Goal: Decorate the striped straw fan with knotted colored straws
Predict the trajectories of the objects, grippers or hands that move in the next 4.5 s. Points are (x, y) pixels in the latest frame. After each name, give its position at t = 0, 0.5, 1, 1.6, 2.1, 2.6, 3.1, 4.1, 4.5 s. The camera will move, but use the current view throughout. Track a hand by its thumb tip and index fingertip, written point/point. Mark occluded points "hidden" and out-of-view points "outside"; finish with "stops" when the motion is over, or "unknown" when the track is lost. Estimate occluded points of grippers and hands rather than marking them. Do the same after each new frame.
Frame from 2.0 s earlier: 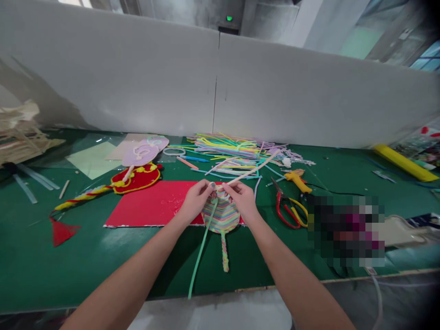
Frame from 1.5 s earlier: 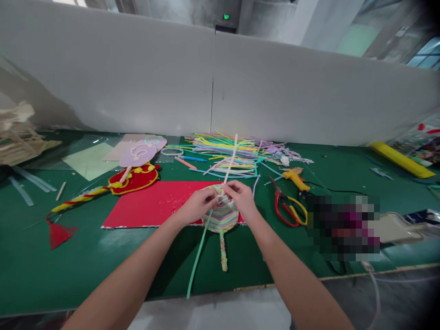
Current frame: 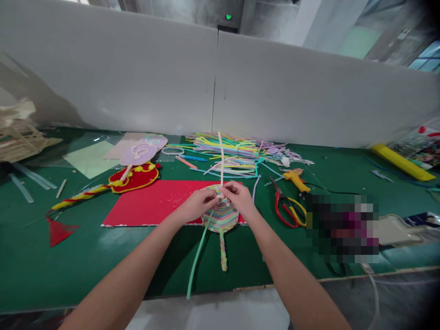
pale pink pipe cleaner: (223, 165) (240, 169) (244, 171) (230, 169) (234, 173) (245, 178) (230, 172) (245, 178) (242, 180)
left hand: (220, 199)/(218, 207) (220, 197)/(218, 203) (217, 186)/(215, 192) (214, 199)/(215, 203) (214, 201)/(215, 205) (215, 186)/(214, 192) (215, 199)/(215, 203) (217, 189)/(217, 196) (215, 188)/(215, 195)
right hand: (222, 188)/(222, 191) (222, 193)/(221, 193) (225, 186)/(221, 187) (220, 195)/(219, 194) (219, 199)/(219, 199) (220, 188)/(219, 190) (218, 196)/(218, 197) (221, 188)/(218, 190) (224, 186)/(222, 188)

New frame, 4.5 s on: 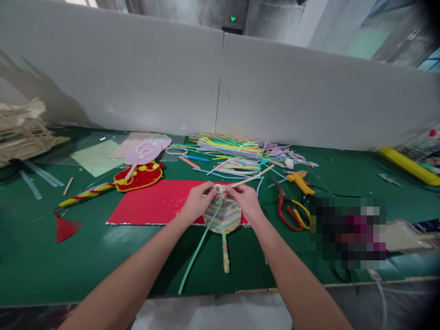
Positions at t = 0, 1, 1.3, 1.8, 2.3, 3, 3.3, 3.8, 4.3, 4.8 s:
pale pink pipe cleaner: (245, 181) (244, 181) (244, 185) (244, 186) (234, 176) (241, 176) (240, 180) (232, 183) (238, 178) (238, 182)
left hand: (218, 189)/(218, 196) (221, 188)/(220, 195) (217, 185)/(216, 192) (217, 186)/(215, 196) (220, 201)/(218, 205) (220, 187)/(219, 195) (219, 188)/(215, 197) (219, 202)/(217, 206) (224, 195)/(224, 197) (218, 187)/(217, 193)
right hand: (227, 187)/(225, 189) (225, 189)/(223, 190) (225, 189)/(222, 192) (223, 193)/(221, 193) (224, 197)/(224, 199) (224, 188)/(222, 190) (226, 187)/(225, 190) (223, 199)/(222, 201) (228, 188)/(225, 191) (226, 187)/(224, 189)

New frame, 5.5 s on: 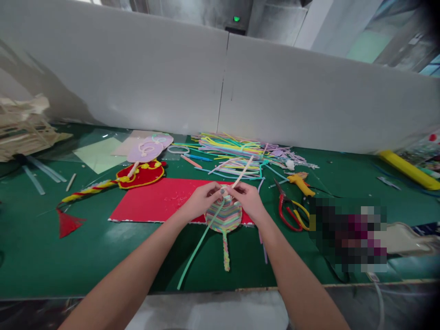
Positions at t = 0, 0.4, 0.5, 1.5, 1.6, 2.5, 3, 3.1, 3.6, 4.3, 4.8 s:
pale pink pipe cleaner: (238, 180) (240, 181) (237, 183) (233, 182) (233, 182) (234, 184) (232, 186) (232, 185) (233, 184) (229, 191) (232, 187)
left hand: (223, 193)/(224, 197) (221, 186)/(219, 195) (220, 184)/(218, 193) (224, 195)/(223, 201) (224, 193)/(224, 198) (221, 193)/(217, 200) (223, 200)/(222, 204) (224, 199)/(224, 200) (219, 185)/(217, 193) (221, 201)/(218, 206) (223, 194)/(221, 199)
right hand: (229, 189)/(227, 192) (226, 186)/(224, 188) (227, 185)/(225, 188) (229, 190)/(228, 193) (228, 188)/(227, 191) (229, 188)/(229, 194) (226, 193)/(226, 197) (227, 189)/(226, 192) (230, 185)/(227, 187) (225, 197)/(224, 199) (227, 189)/(225, 190)

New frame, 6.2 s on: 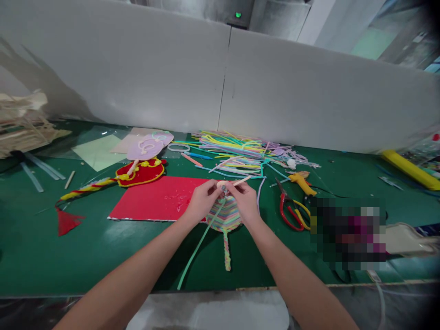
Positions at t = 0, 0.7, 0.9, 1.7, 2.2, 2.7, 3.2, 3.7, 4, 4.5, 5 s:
left hand: (223, 187)/(222, 194) (219, 182)/(217, 189) (223, 189)/(220, 196) (223, 190)/(219, 197) (225, 196)/(220, 202) (228, 195)/(226, 194) (221, 184)/(217, 192) (224, 190)/(222, 188) (223, 189)/(222, 190) (220, 183)/(218, 183) (221, 188)/(220, 174)
right hand: (229, 184)/(226, 185) (230, 185)/(228, 186) (232, 185)/(230, 189) (228, 189)/(228, 195) (227, 192)/(228, 198) (232, 184)/(229, 187) (230, 183)/(225, 187) (231, 184)/(230, 191) (233, 184)/(233, 192) (226, 189)/(224, 193) (237, 180)/(236, 186)

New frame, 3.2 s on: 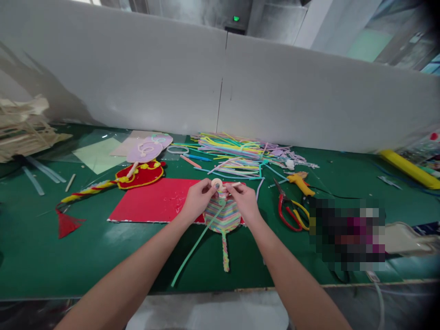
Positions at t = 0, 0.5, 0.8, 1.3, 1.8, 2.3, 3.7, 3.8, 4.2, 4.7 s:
pale pink pipe cleaner: (225, 185) (225, 188) (227, 189) (225, 187) (230, 187) (225, 187) (239, 181) stops
left hand: (219, 185)/(216, 193) (222, 192)/(221, 190) (222, 190)/(220, 192) (218, 185)/(217, 184) (219, 189)/(218, 176) (219, 188)/(216, 184) (215, 184)/(216, 180) (216, 185)/(216, 183) (212, 181)/(211, 179) (212, 183)/(215, 179)
right hand: (228, 185)/(224, 188) (230, 185)/(229, 192) (231, 185)/(231, 193) (224, 190)/(222, 194) (235, 181)/(234, 188) (229, 186)/(228, 191) (246, 177)/(244, 179) (247, 177)/(245, 178) stops

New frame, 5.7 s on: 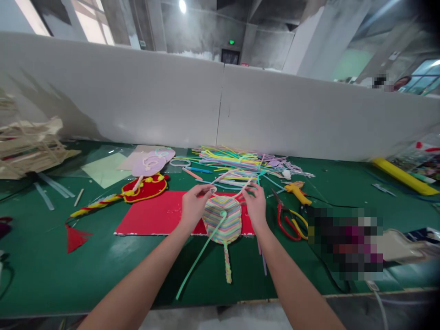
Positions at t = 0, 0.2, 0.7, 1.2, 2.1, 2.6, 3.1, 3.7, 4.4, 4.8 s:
pale pink pipe cleaner: (234, 197) (236, 195) (241, 196) (233, 192) (243, 224) (242, 231) (239, 234) (242, 235) stops
mint green pipe cleaner: (200, 253) (200, 253) (200, 253) (200, 253) (200, 253) (200, 253) (200, 258) (201, 259) (191, 250) (191, 251)
left hand: (214, 190)/(214, 187) (220, 191)/(221, 189) (224, 193)/(222, 191) (209, 187)/(206, 183) (219, 213)/(220, 210) (219, 215)/(219, 212) (217, 212)/(218, 210) (220, 213)/(220, 208) (219, 212)/(221, 209) (219, 215)/(220, 208)
right hand: (245, 189)/(250, 183) (245, 192)/(241, 180) (232, 203)/(229, 201) (247, 203)/(244, 199) (256, 201)/(249, 206) (221, 212)/(222, 216) (220, 212)/(221, 211) (222, 209)/(221, 209) stops

